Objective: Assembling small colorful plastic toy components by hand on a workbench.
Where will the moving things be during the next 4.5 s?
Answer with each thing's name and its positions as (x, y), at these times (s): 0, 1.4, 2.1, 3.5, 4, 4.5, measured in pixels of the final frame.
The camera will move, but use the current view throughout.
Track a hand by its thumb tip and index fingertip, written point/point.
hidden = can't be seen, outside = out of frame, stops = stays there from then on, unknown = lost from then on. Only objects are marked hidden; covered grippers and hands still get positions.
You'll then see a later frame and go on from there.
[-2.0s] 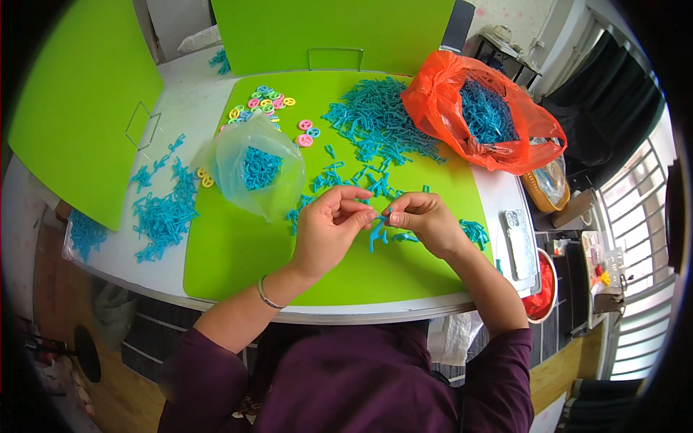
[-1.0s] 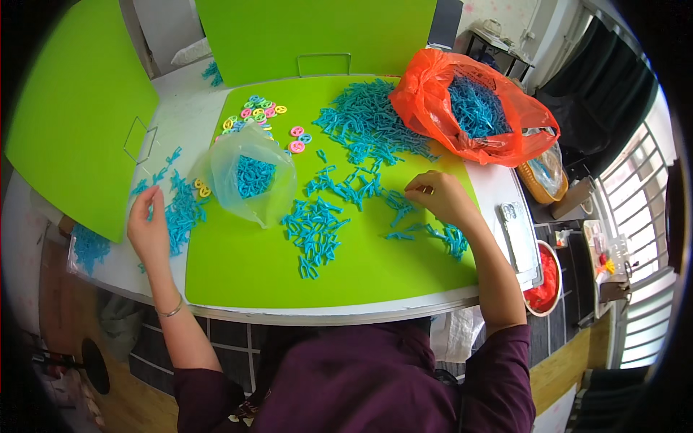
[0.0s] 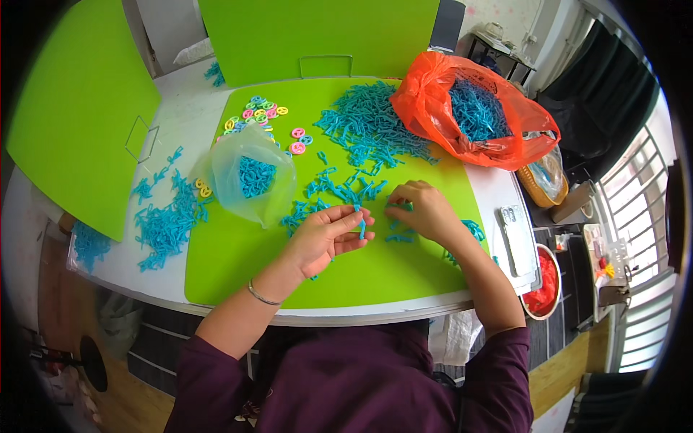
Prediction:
small blue plastic link: (403, 206) (375, 206) hidden hidden hidden hidden
left hand: (356, 214)/(364, 213) (355, 218)/(368, 210) (353, 212)/(362, 210) (363, 230)/(366, 220) (364, 232)/(368, 225) (365, 232)/(369, 226)
right hand: (395, 208)/(392, 195) (386, 211)/(390, 205) (381, 211)/(378, 203) (392, 207)/(382, 207) (385, 214)/(372, 214) (387, 211)/(375, 212)

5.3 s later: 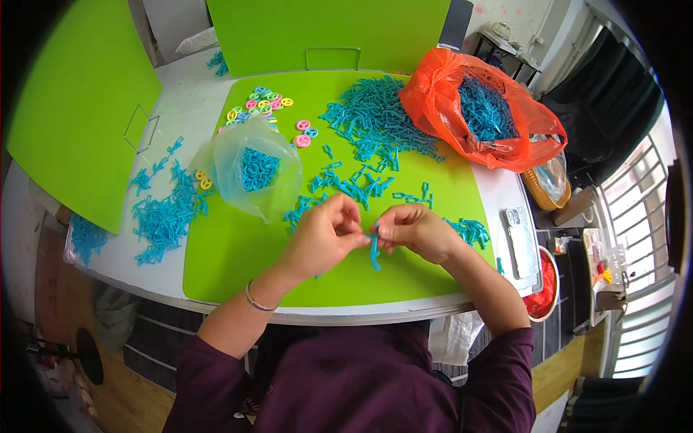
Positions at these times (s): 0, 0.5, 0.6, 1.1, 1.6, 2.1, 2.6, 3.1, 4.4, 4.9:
blue plastic toy piece: (375, 249) (355, 215) (352, 211) (340, 202) (340, 202) (343, 203) (355, 207) (364, 213) (371, 216) (365, 206)
left hand: (364, 240)/(355, 224) (350, 204)/(360, 206) (344, 199)/(355, 200) (331, 187)/(343, 189) (330, 187)/(342, 190) (334, 190)/(345, 190) (346, 199)/(357, 199) (354, 206)/(362, 203) (360, 210)/(368, 208) (365, 216)/(366, 207)
right hand: (382, 225)/(376, 228) (413, 180)/(409, 168) (426, 177)/(424, 167) (416, 200)/(414, 187) (430, 197)/(424, 190) (438, 185)/(438, 179) (424, 192)/(422, 185) (393, 206)/(385, 206) (384, 210)/(379, 212) (375, 214)/(370, 212)

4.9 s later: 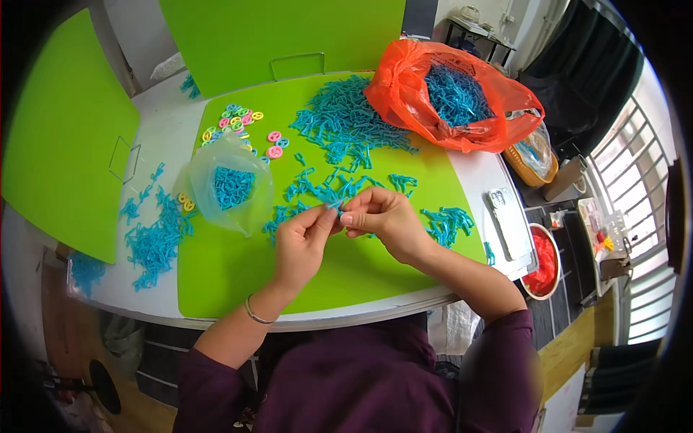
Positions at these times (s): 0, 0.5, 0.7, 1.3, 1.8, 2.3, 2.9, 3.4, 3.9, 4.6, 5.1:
blue plastic toy piece: (338, 208) (198, 208) (173, 252) hidden hidden hidden hidden hidden hidden hidden hidden
blue plastic toy piece: hidden hidden hidden hidden (388, 177) (327, 196) (348, 211) (348, 208) (351, 211) (333, 202) (347, 204)
small blue plastic link: hidden hidden hidden hidden hidden hidden (381, 176) (359, 201) hidden hidden hidden
left hand: (338, 218)/(339, 208) (211, 214)/(207, 201) (176, 256)/(169, 241) (159, 267)/(155, 240) (242, 238)/(244, 218) (312, 181)/(324, 179) (344, 207)/(357, 199) (345, 210)/(346, 203) (355, 222)/(354, 215) (335, 200)/(338, 192) (354, 217)/(357, 215)
right hand: (348, 215)/(344, 213) (495, 155)/(483, 146) (500, 236)/(500, 221) (445, 218)/(442, 208) (399, 193)/(401, 183) (408, 161)/(408, 154) (390, 184)/(390, 176) (373, 207)/(372, 199) (374, 214)/(370, 206) (394, 199)/(395, 192) (390, 203)/(386, 198)

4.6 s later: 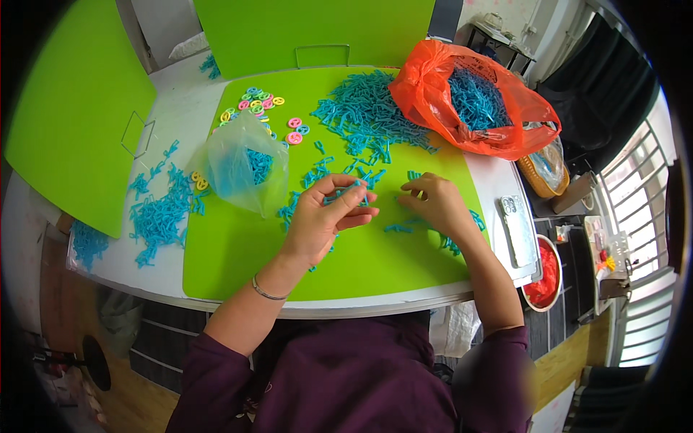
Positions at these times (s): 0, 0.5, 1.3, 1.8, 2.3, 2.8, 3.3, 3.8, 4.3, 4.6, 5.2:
blue plastic toy piece: (353, 193) (366, 196) (384, 209) (382, 214) (376, 193) (366, 208) (365, 210) (368, 196) (373, 205) (371, 214) (381, 194)
small blue plastic link: hidden (416, 190) (396, 215) hidden hidden hidden hidden hidden hidden hidden hidden
small blue plastic link: hidden hidden hidden hidden hidden hidden (396, 185) (383, 203) (386, 214) hidden hidden
left hand: (355, 190)/(359, 183) (372, 209)/(374, 208) (382, 220)/(377, 213) (378, 219)/(370, 219) (383, 205)/(377, 201) (364, 194)/(377, 200) (361, 195)/(375, 197) (371, 204)/(380, 200) (372, 220)/(373, 213) (366, 225)/(369, 216) (370, 205)/(376, 193)
right hand: (410, 196)/(411, 189) (408, 199)/(403, 193) (400, 201)/(387, 206) (387, 205)/(381, 211) (398, 182)/(384, 188) (432, 146)/(426, 141) (402, 180)/(393, 181) (391, 199)/(380, 199) (391, 212)/(387, 211) (386, 222)/(381, 223) (395, 201)/(386, 200)

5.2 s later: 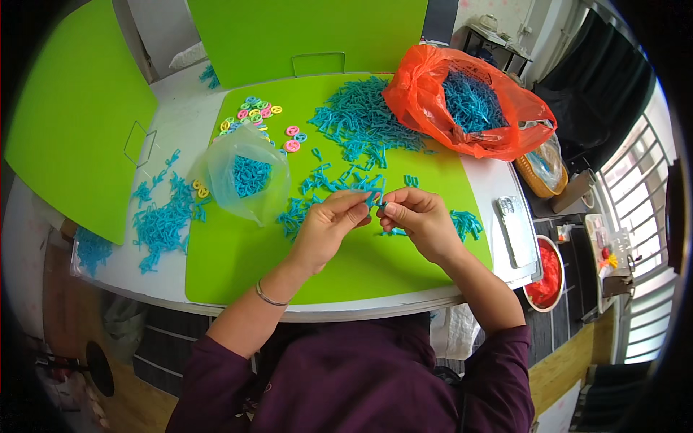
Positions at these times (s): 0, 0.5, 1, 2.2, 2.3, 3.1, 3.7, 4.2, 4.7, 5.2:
blue plastic toy piece: hidden hidden hidden (384, 195) (384, 195) (361, 197) (350, 200) (364, 209) (358, 204) (363, 203)
small blue plastic link: hidden hidden hidden hidden hidden hidden (393, 183) (374, 199) (379, 202) (370, 211)
left hand: (365, 209)/(371, 198) (362, 206)/(368, 197) (369, 209)/(369, 193) (186, 225)/(177, 192) (197, 221)/(191, 189) (348, 207)/(353, 201) (344, 198)/(356, 191) (364, 214)/(365, 206) (359, 211)/(368, 205) (363, 212)/(369, 202)
right hand: (389, 205)/(381, 204) (383, 210)/(379, 210) (384, 206)/(380, 206) (382, 195)/(374, 184) (385, 197)/(378, 186) (379, 191)/(372, 176) (395, 186)/(390, 179) (380, 198)/(370, 187) (384, 204)/(380, 202) (375, 213)/(373, 214)

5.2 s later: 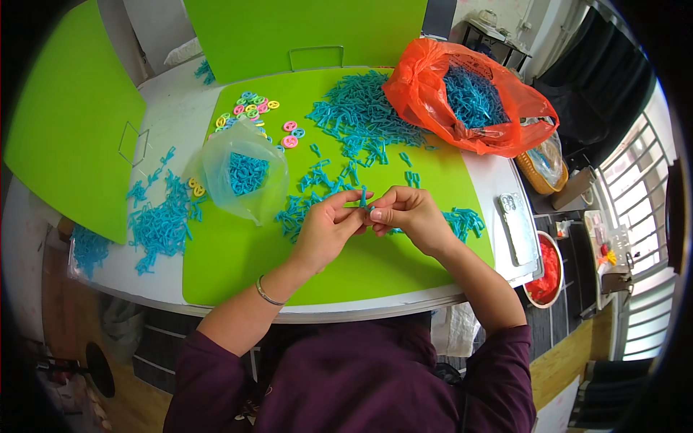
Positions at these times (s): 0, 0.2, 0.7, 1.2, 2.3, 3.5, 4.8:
left hand: (364, 209)/(370, 199) (364, 211)/(369, 199) (365, 213)/(367, 199) (363, 216)/(364, 198) (361, 217)/(354, 173) (354, 200)/(362, 201) (354, 206)/(365, 195)

